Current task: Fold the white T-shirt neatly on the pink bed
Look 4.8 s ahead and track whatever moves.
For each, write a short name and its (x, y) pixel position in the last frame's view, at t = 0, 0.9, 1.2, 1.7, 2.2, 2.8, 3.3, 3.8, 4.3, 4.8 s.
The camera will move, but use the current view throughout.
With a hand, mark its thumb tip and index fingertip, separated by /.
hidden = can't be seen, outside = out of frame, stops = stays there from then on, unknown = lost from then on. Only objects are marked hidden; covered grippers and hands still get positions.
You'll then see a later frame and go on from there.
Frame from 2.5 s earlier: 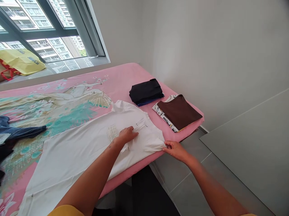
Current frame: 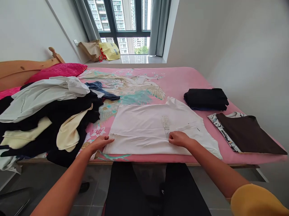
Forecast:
left hand: (115, 140)/(113, 143) (111, 144)/(109, 148) (111, 145)/(110, 147) (113, 145)/(111, 148) (114, 143)/(112, 146) (113, 144)/(109, 147) (114, 142)/(112, 144) (111, 143)/(108, 141) (127, 147)/(130, 139) (138, 149)/(139, 137)
right hand: (171, 140)/(172, 141) (176, 140)/(174, 139) (177, 139)/(176, 139) (177, 138)/(178, 135) (211, 151)/(216, 148) (211, 149)/(216, 154) (215, 149)/(218, 155) (220, 151)/(225, 155) (197, 147)/(193, 140) (195, 142)/(193, 135)

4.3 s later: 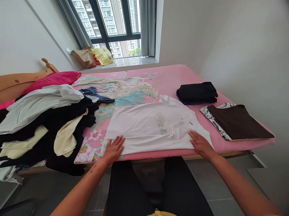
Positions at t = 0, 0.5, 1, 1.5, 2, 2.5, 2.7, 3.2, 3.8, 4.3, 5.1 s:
white T-shirt: (152, 126) (150, 125) (148, 123) stops
left hand: (123, 146)/(126, 139) (134, 148)/(134, 136) (177, 143)/(182, 138) (176, 125)/(174, 123) (173, 125)/(174, 125) (171, 126)/(173, 125) (172, 124)/(172, 125) (170, 125)/(171, 124) (170, 124)/(171, 122) (170, 123)/(174, 122) (177, 132)/(177, 123)
right hand: (190, 140)/(186, 134) (188, 136)/(186, 130) (182, 128)/(179, 122) (188, 121)/(183, 117) (187, 120)/(182, 117) (183, 121)/(179, 120) (187, 119)/(186, 118) (191, 118)/(189, 115) (186, 129)/(183, 124) (185, 129)/(184, 123) (194, 127)/(194, 124)

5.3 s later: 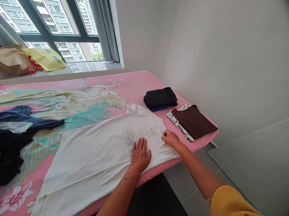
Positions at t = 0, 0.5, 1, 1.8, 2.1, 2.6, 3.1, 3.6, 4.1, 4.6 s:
white T-shirt: (111, 151) (111, 151) (110, 151) (111, 151) (112, 151) (121, 155) (119, 154) (119, 149) (119, 152) (117, 159)
right hand: (164, 137)/(163, 136) (161, 133)/(162, 135) (159, 132)/(159, 133) (158, 129)/(158, 128) (155, 136)/(151, 131) (149, 144)/(148, 133) (123, 133)/(122, 127) (129, 114)/(128, 111) unknown

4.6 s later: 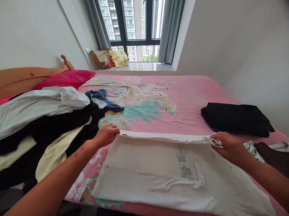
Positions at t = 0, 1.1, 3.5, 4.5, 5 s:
white T-shirt: (174, 168) (180, 175) (165, 168) (172, 167) (172, 166)
left hand: (117, 132)/(119, 134) (107, 161)/(112, 159) outside/(73, 213) (159, 157)/(162, 157) (163, 163)/(165, 159)
right hand: (211, 143)/(209, 139) (228, 187)/(217, 177) (161, 186)/(161, 168) (163, 177)/(166, 160) unknown

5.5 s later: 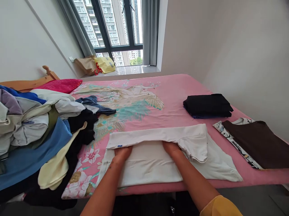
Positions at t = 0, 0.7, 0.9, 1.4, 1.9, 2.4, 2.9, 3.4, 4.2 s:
white T-shirt: (165, 154) (163, 155) (162, 155) (163, 156) (164, 155) (160, 153) (161, 151) (165, 147) (165, 146)
left hand: (134, 142)/(133, 139) (114, 150)/(117, 147) (113, 150)/(117, 147) (109, 154)/(114, 151) (131, 148)/(130, 140) (141, 139)/(143, 135) (186, 144)/(188, 140) (201, 137)/(198, 128) (202, 136)/(200, 130)
right hand: (163, 138)/(162, 128) (181, 153)/(180, 145) (186, 150)/(184, 143) (195, 150)/(187, 148) (173, 141)/(175, 133) (171, 141)/(169, 136) (214, 128)/(211, 130) (208, 129)/(203, 131) (203, 132)/(200, 125)

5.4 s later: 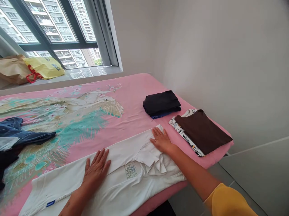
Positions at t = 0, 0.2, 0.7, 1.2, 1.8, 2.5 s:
white T-shirt: (120, 174) (118, 177) (115, 187) (114, 192) (116, 203) (112, 202)
left hand: (107, 162)/(107, 151) (95, 166)/(87, 158) (60, 214)/(63, 198) outside outside outside
right hand: (149, 140)/(150, 131) (154, 138)/(156, 129) (158, 151)/(157, 143) (159, 167)/(156, 161) outside outside

